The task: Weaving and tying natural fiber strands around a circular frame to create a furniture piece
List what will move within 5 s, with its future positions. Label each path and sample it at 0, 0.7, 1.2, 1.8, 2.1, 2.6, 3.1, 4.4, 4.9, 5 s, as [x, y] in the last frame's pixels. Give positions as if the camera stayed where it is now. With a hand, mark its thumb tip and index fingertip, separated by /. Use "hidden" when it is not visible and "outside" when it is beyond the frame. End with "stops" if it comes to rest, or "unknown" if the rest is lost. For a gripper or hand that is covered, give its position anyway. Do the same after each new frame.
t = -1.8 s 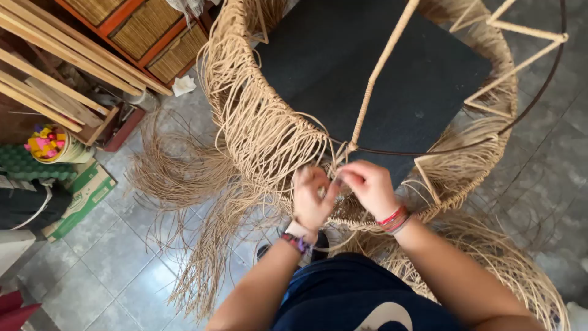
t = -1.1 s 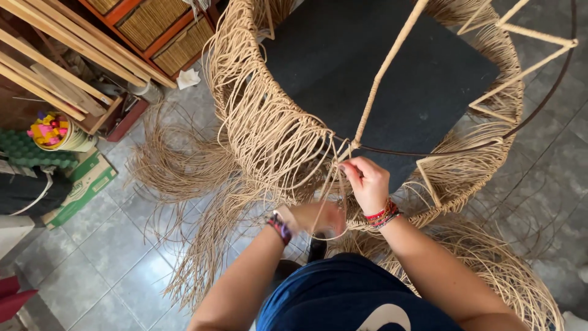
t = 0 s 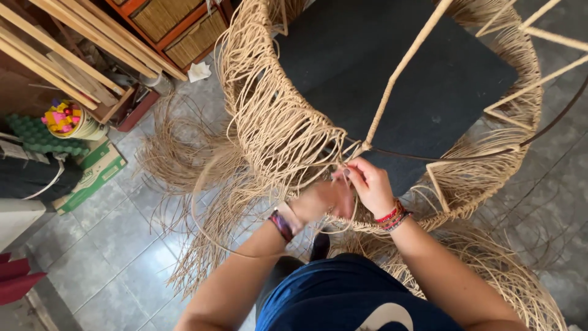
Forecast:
tan fiber strand: [317, 198] [328, 197] [331, 193] [335, 190] [328, 191] [320, 183] [333, 174] [327, 163] [328, 178] [303, 175]
left hand: [347, 202]/[345, 214] [319, 242]/[322, 242] [333, 229]/[320, 243] [334, 200]/[342, 214] [333, 220]/[348, 221] [330, 210]/[328, 219] [335, 169]/[330, 171] [329, 144]/[329, 149] [314, 185]/[323, 185] [285, 186]/[302, 181]
right hand: [342, 168]/[339, 168] [344, 170]/[340, 172] [347, 171]/[343, 173] [343, 170]/[340, 172] [345, 172]/[341, 175] [342, 170]/[339, 172] [343, 165]/[334, 171] [333, 199]/[328, 199] [344, 145]/[348, 143] [339, 142]/[342, 139]

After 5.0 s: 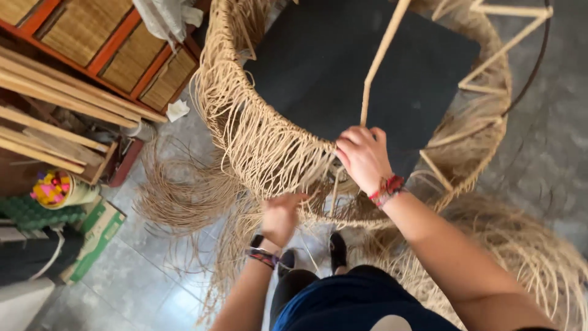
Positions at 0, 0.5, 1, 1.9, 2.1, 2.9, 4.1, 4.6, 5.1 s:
left hand: [293, 204]/[308, 195] [318, 231]/[321, 222] outside outside outside outside outside outside outside
right hand: [335, 151]/[338, 147] [372, 244]/[383, 222] outside outside outside outside outside outside outside

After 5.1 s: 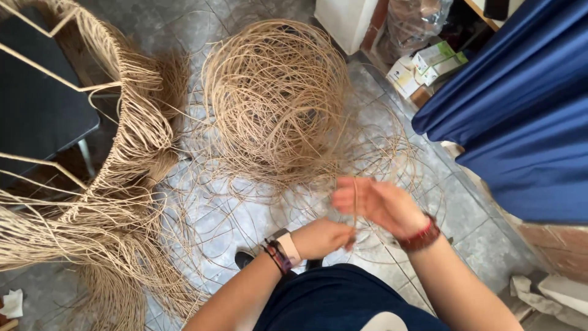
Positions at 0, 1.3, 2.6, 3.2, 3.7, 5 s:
tan fiber strand: [355, 210] [361, 176] [311, 200] [346, 206] [314, 191] [67, 306]
left hand: [351, 238]/[348, 244] [338, 216]/[360, 189] [244, 141]/[259, 146] [344, 197]/[357, 186] [267, 181]/[270, 166] [96, 274]/[103, 265]
right hand: [371, 180]/[336, 183] [364, 203]/[352, 219] [350, 216]/[351, 233] [332, 220]/[336, 238] [354, 196]/[350, 201] [105, 248]/[124, 245]

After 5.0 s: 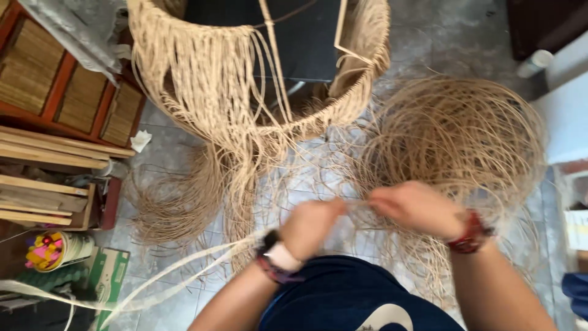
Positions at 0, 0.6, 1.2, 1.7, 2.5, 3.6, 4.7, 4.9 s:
tan fiber strand: [303, 219] [283, 144] [304, 82] [267, 112] [264, 65] [268, 51] [268, 44] [271, 53]
left hand: [339, 214]/[343, 210] [234, 166]/[228, 180] [308, 90]/[288, 86] [316, 77]/[301, 71] [222, 85]/[227, 82] [275, 63]/[276, 67] [283, 51]/[282, 58] [268, 67]/[280, 72]
right hand: [372, 206]/[378, 212] [354, 129]/[351, 134] [325, 69]/[323, 79] [308, 68]/[301, 76] [320, 37]/[310, 43] [267, 30]/[251, 10] [283, 46]/[280, 49] [277, 45]/[278, 47]

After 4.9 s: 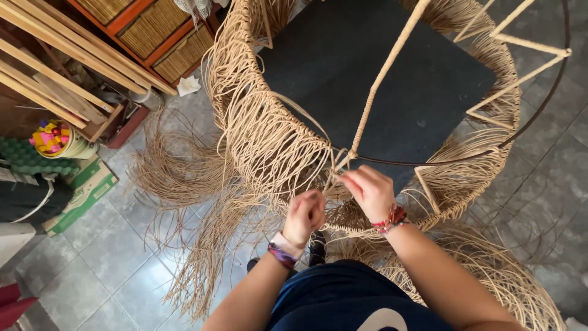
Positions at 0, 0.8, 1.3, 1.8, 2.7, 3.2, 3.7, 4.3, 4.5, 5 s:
tan fiber strand: [328, 182] [340, 211] [325, 206] [321, 201] [319, 200] [304, 190] [304, 181] [325, 169] [326, 170] [325, 156]
left hand: [313, 195]/[321, 211] [343, 205]/[349, 210] [335, 205]/[346, 213] [331, 241]/[323, 253] [320, 240]/[308, 254] [320, 196]/[326, 215] [324, 195]/[333, 195] [299, 157]/[322, 162] [327, 176]/[331, 158] [337, 122]/[333, 123]
right hand: [340, 178]/[341, 178] [333, 175]/[333, 178] [335, 177]/[332, 175] [333, 176]/[328, 175] [332, 175]/[325, 172] [324, 177]/[319, 173] [328, 176]/[325, 172] [331, 177]/[326, 187] [330, 177]/[327, 189] [338, 179]/[327, 181]

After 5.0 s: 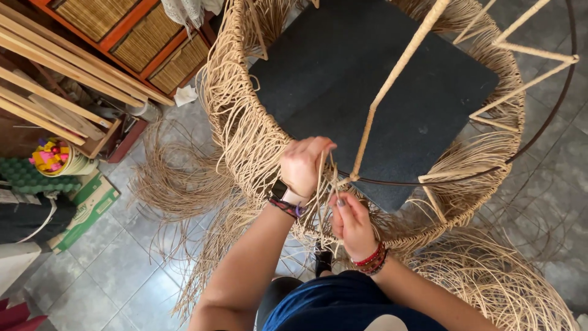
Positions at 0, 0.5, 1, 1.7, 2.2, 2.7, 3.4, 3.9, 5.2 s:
tan fiber strand: [326, 179] [322, 182] [327, 199] hidden hidden hidden hidden hidden hidden
left hand: [336, 145]/[332, 146] [326, 147]/[329, 143] [326, 209]/[330, 224] [226, 221]/[225, 215] outside outside outside outside outside
right hand: [341, 201]/[329, 203] [337, 222]/[326, 223] [343, 183]/[341, 177] [338, 229]/[343, 208] outside outside outside outside outside

